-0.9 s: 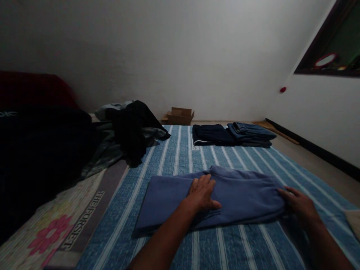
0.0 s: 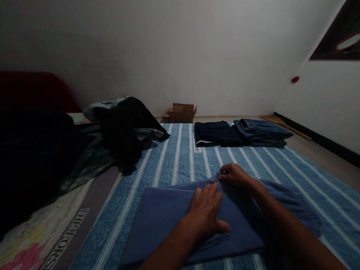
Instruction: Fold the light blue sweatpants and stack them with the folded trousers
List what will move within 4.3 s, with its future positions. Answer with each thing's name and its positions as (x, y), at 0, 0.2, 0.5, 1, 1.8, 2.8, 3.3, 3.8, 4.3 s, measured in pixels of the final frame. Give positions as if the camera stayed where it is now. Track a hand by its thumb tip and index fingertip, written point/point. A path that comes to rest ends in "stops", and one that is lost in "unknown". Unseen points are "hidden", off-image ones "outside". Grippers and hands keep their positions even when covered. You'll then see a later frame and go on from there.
light blue sweatpants: (225, 216) (225, 216) (225, 218) (222, 217) (218, 210) (223, 201) (221, 201) stops
left hand: (231, 235)/(223, 195) (233, 235)/(224, 195) (234, 234)/(227, 197) (236, 232)/(228, 196) (230, 229)/(223, 183) (229, 196)/(221, 176) (229, 196)/(221, 177) (228, 196)/(225, 176) (230, 197)/(225, 177)
right hand: (218, 178)/(219, 175) (219, 178)/(215, 168) (222, 183)/(215, 179) (225, 186)/(223, 177) (233, 173)/(233, 169) (224, 191)/(223, 173) (235, 183)/(236, 175) (296, 197)/(296, 193) (309, 209)/(317, 205)

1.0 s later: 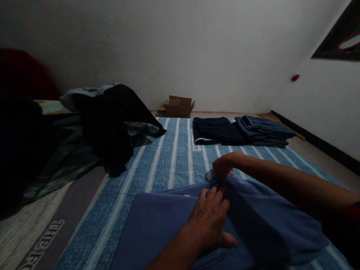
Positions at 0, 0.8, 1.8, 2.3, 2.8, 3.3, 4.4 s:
light blue sweatpants: (224, 225) (220, 217) (227, 207) (225, 207) (224, 204) (223, 205) (224, 216)
left hand: (242, 246)/(231, 202) (235, 242)/(225, 187) (232, 202)/(223, 179) (232, 201)/(222, 179) (230, 201)/(227, 178) (232, 202)/(227, 179) (280, 229)/(277, 212)
right hand: (228, 190)/(225, 180) (236, 176)/(235, 171) (227, 196)/(225, 175) (239, 187)/(240, 178) (303, 204)/(302, 199) (318, 218)/(324, 212) (284, 188)/(284, 197)

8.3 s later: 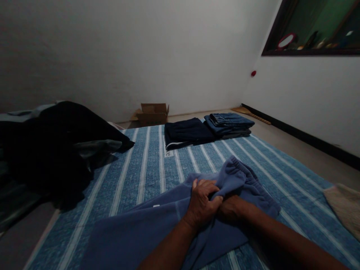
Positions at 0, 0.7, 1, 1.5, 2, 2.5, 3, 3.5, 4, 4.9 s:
left hand: (221, 198)/(224, 197) (221, 198)/(222, 198) (222, 201)/(222, 198) (222, 200)/(221, 198) (222, 201)/(221, 197) (226, 198)/(225, 198) (223, 196)/(227, 193) (223, 191)/(225, 180) (226, 200)/(236, 198) (230, 212)/(245, 211)
right hand: (210, 206)/(200, 201) (232, 200)/(226, 185) (243, 195)/(235, 181) (255, 176)/(251, 176) (248, 178)/(251, 178) (248, 176)/(250, 180) (245, 171)/(243, 164) (251, 170)/(247, 171) (243, 162)/(242, 152) (247, 169)/(247, 165)

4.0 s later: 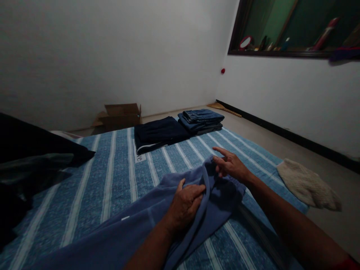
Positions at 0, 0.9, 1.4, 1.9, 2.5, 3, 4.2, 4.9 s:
light blue sweatpants: (170, 216) (171, 216) (172, 215) (173, 215) (173, 214) (173, 215) (170, 223) (169, 222)
left hand: (200, 196)/(209, 192) (205, 207)/(218, 202) (206, 208)/(217, 201) (208, 209)/(212, 190) (203, 200)/(204, 194) (215, 229)/(208, 189) (201, 204)/(184, 183) (200, 206)/(184, 183)
right hand: (212, 157)/(212, 148) (217, 163)/(218, 159) (216, 163)/(216, 166) (242, 184)/(242, 182) (247, 186)/(246, 184) (247, 186)/(246, 186) (209, 195)/(212, 173) (201, 188)/(201, 170)

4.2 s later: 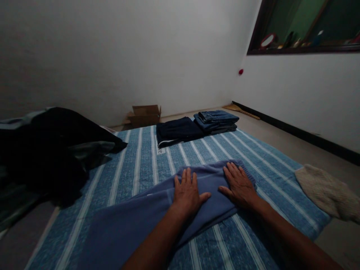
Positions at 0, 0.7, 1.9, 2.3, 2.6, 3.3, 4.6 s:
left hand: (211, 194)/(196, 174) (210, 195)/(196, 175) (210, 201)/(196, 175) (213, 202)/(201, 178) (238, 214)/(231, 188) (239, 188)/(241, 189) (213, 190)/(207, 170)
right hand: (219, 187)/(223, 169) (211, 181)/(212, 165) (247, 174)/(245, 175) (236, 169)/(235, 167) (233, 168)/(232, 167) (231, 162)/(230, 162) (231, 163)/(236, 161)

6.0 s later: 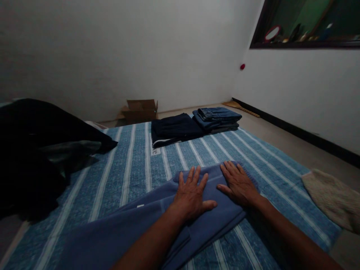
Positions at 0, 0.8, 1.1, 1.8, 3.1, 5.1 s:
light blue sweatpants: (181, 210) (180, 214) (180, 214) (180, 214) (189, 213) (147, 244)
left hand: (217, 205)/(207, 176) (205, 198)/(187, 173) (206, 199)/(188, 173) (218, 206)/(204, 178) (194, 214)/(190, 193) outside/(90, 255)

